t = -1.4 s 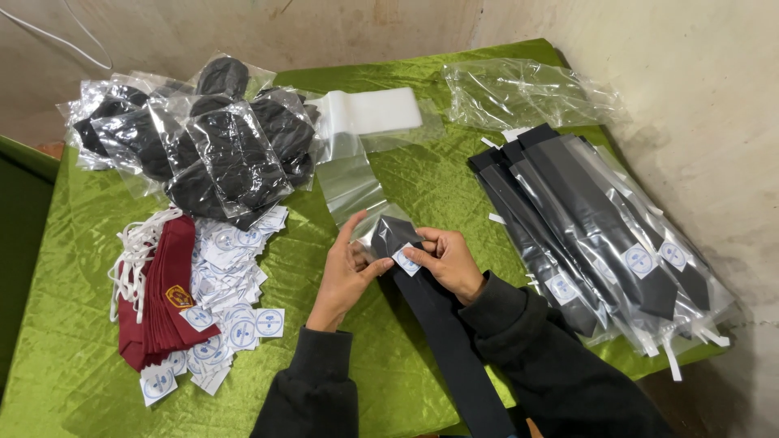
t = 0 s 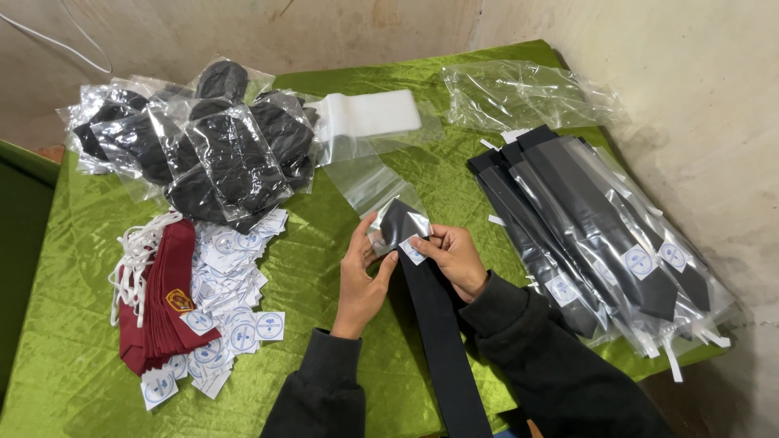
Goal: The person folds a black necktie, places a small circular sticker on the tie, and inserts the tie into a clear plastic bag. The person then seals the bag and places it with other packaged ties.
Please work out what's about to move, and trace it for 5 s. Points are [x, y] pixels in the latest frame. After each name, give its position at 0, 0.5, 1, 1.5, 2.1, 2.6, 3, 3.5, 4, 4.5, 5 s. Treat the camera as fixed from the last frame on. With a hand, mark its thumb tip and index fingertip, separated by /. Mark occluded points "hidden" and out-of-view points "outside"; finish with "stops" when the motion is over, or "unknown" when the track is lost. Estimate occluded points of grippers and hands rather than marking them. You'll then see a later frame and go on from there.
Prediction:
black necktie: [438, 321] [444, 327] [452, 327] [441, 322] [434, 330] [432, 332] [432, 331] [432, 332] [426, 324] [418, 313] [417, 315]
long clear plastic bag: [365, 183] [364, 185] [356, 185] [359, 184] [351, 189] stops
white sticker with round blue logo: [414, 249] [409, 260] [416, 256] [412, 249] [398, 264] [396, 268] [398, 261] [395, 262] [390, 256] [383, 244] [381, 250]
left hand: [397, 253]/[376, 211] [367, 245]/[351, 211] [370, 246]/[354, 214] [381, 252]/[366, 213] [376, 237]/[340, 208] [366, 237]/[330, 207] [373, 240]/[344, 209] [385, 247]/[342, 205] [388, 257]/[339, 207] [393, 251]/[319, 223] [394, 249]/[377, 226]
right hand: [417, 239]/[416, 237] [411, 247]/[414, 250] [405, 245]/[407, 251] [405, 238]/[402, 228] [399, 252]/[405, 235] [397, 277]/[409, 254] [402, 260]/[414, 271] [402, 276]/[425, 263] [408, 273]/[423, 271] [414, 277]/[425, 275] [413, 276]/[427, 280]

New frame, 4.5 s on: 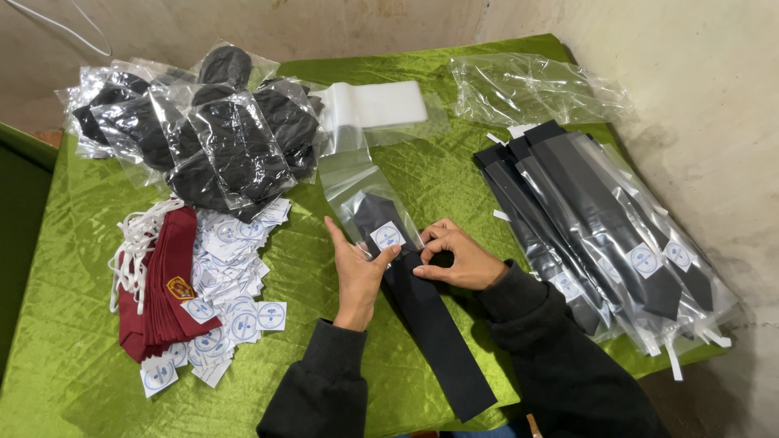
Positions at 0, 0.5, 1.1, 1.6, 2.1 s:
black necktie: [421, 307] [421, 309] [415, 303] [410, 304] [404, 293]
white sticker with round blue logo: [387, 237] [385, 243] [381, 239] [376, 238] [373, 227]
left hand: [398, 244]/[323, 214] [398, 243]/[382, 219] [404, 250]/[388, 233] [382, 236]/[374, 215] [387, 238]/[383, 222]
right hand: [418, 271]/[429, 269] [417, 270]/[431, 274] [419, 279]/[431, 281] [413, 281]/[425, 288] [408, 267]/[417, 275]

